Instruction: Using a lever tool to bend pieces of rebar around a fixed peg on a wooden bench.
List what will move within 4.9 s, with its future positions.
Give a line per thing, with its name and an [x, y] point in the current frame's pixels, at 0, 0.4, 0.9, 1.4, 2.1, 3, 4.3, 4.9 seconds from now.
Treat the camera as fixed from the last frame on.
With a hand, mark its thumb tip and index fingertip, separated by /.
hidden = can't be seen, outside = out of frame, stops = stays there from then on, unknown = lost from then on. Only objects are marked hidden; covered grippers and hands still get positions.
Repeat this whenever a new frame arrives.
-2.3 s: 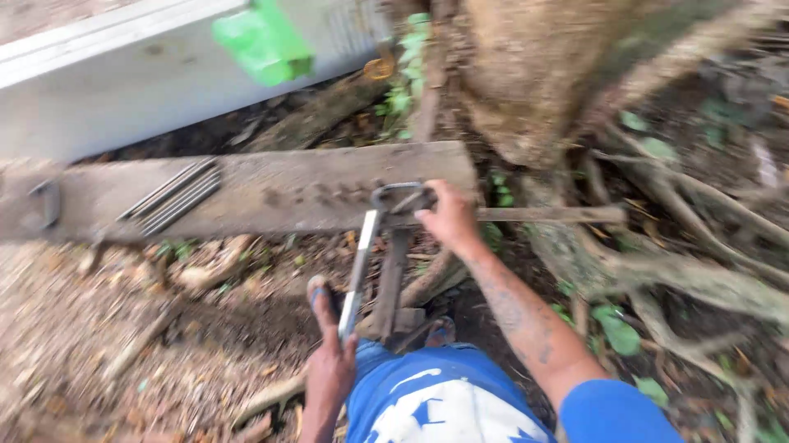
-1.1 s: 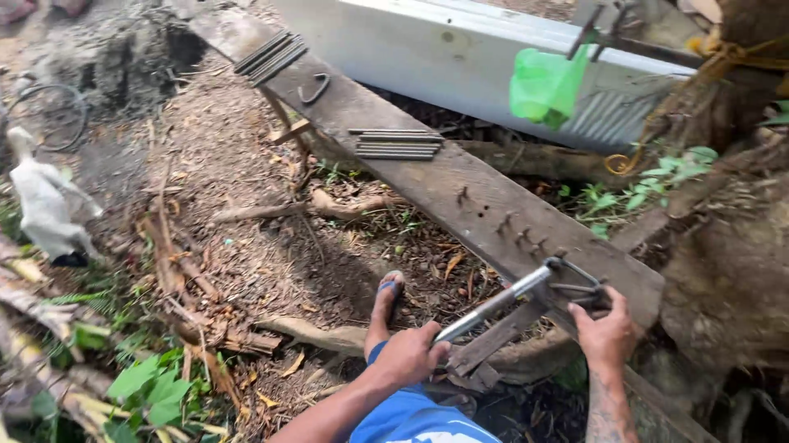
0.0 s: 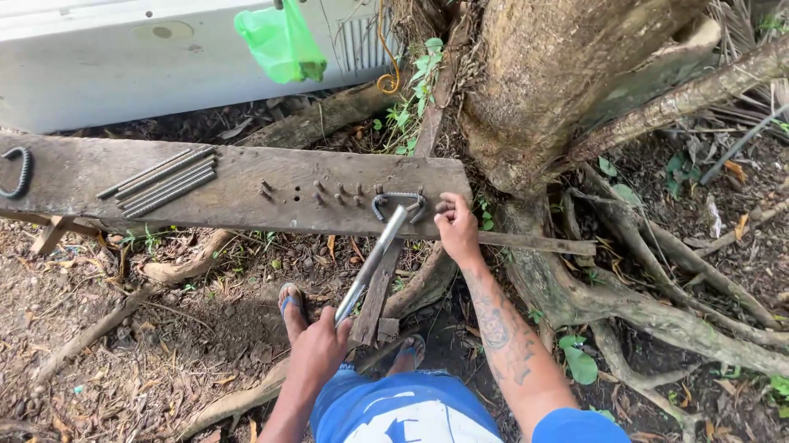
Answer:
steel pipe lever: [360, 283] [360, 273] [343, 298] [345, 297] [350, 285] [351, 267] [325, 287] [331, 303]
left hand: [342, 319]/[331, 324] [343, 313]/[333, 317] [330, 336]/[323, 337] [335, 328]/[335, 334] [339, 313]/[342, 324] [337, 293]/[332, 302] [320, 298]/[316, 309] [334, 315]/[317, 327]
right hand: [439, 219]/[442, 198] [478, 192]/[481, 188] [443, 174]/[450, 171] [446, 175]/[447, 179] [452, 166]/[459, 171] stops

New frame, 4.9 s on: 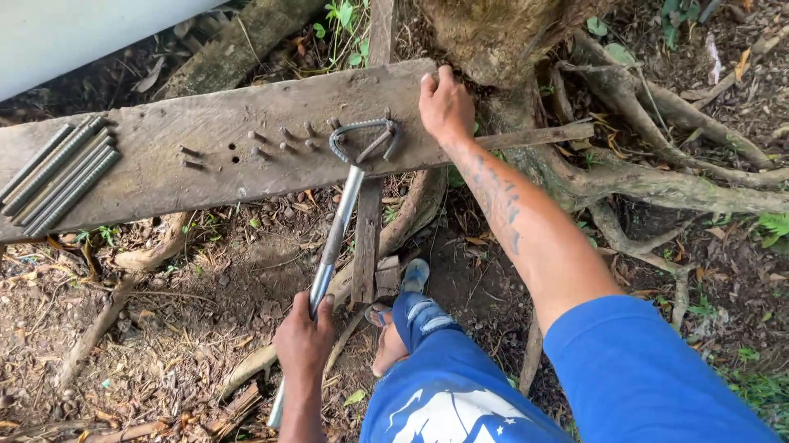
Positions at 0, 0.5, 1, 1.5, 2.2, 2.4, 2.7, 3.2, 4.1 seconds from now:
steel pipe lever: [320, 283] [311, 259] [326, 248] [320, 253] [346, 248] [348, 250] [316, 252] [309, 247] [224, 206]
left hand: [328, 297]/[312, 312] [320, 263]/[306, 275] [331, 257]/[313, 271] [330, 261]/[311, 275] [342, 268]/[332, 277] [347, 280]/[333, 276] [314, 281]/[301, 254] [305, 273]/[293, 262] [250, 188]/[229, 188]
right hand: [430, 75]/[437, 85] [429, 75]/[431, 88] [429, 78]/[432, 91] [429, 84]/[431, 96] [428, 83]/[428, 97] [427, 83]/[429, 96] [425, 86]/[429, 100] [423, 85]/[427, 98] [427, 78]/[431, 93]

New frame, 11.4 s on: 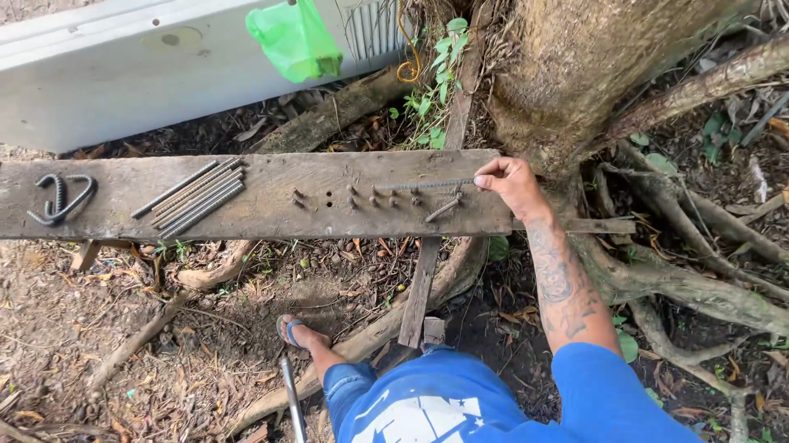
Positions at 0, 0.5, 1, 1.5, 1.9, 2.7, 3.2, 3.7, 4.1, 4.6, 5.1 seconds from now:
steel pipe lever: hidden hidden hidden [570, 240] [573, 289] [588, 242] [577, 204] [575, 217] [582, 226] [557, 223] [554, 209]
short rebar rod: [425, 185] [424, 198] [426, 197] [426, 197] [438, 200] [440, 200] [436, 199] [441, 195] [445, 194] [432, 191] [432, 191]
right hand: [478, 180]/[479, 176] [473, 201]/[470, 190] [460, 224]/[463, 204] [557, 244]/[534, 246] [571, 292]/[560, 293] [557, 245]/[561, 224] [561, 213]/[548, 197] [564, 223]/[548, 208] [580, 232]/[578, 224] [630, 241]/[635, 243] [650, 238]/[652, 234]

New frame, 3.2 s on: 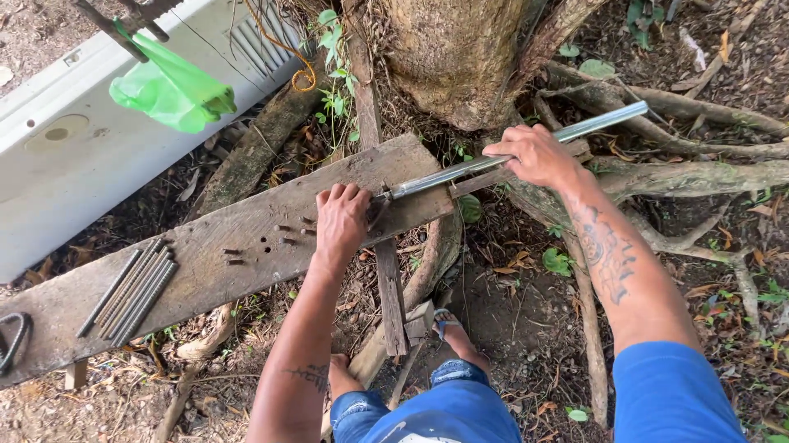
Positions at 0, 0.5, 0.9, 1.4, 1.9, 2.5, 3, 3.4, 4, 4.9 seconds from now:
steel pipe lever: [518, 151] [521, 166] [531, 172] [509, 174] [498, 163] [515, 197] [514, 209] [512, 211] [517, 215] [513, 227]
left hand: [362, 205]/[367, 197] [362, 203]/[369, 192] [362, 197]/[369, 188] [477, 210]/[488, 200] [598, 190]/[602, 154] [589, 227]/[591, 215] [584, 229]/[583, 217] [587, 233]/[589, 219] [591, 235]/[602, 223] [581, 257]/[580, 254]
right hand: [506, 166]/[487, 155] [512, 175]/[491, 165] [531, 179]/[527, 171] [586, 169]/[592, 168] [605, 159]/[605, 154] [618, 223]/[623, 228] [601, 235]/[613, 233] [599, 233]/[613, 233] [610, 238]/[621, 234] [611, 270]/[618, 275]

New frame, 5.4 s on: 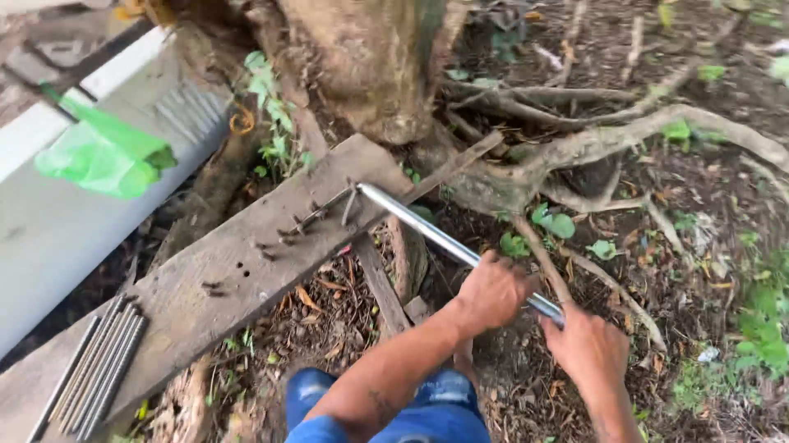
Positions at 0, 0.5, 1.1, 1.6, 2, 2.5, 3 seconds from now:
steel pipe lever: [466, 255] [482, 256] [470, 266] [473, 270] [480, 277] [469, 285] [426, 294]
left hand: [518, 292]/[523, 283] [533, 289]/[527, 290] [521, 307]/[514, 310] [524, 304]/[516, 306] [527, 307]/[519, 310] [518, 318]/[509, 319] [444, 368]/[437, 363]
right hand: [547, 316]/[564, 315] [556, 321]/[575, 330] [533, 348]/[551, 350] [539, 345]/[559, 341] [541, 348]/[561, 345] [533, 361]/[537, 366] [454, 406]/[448, 399]

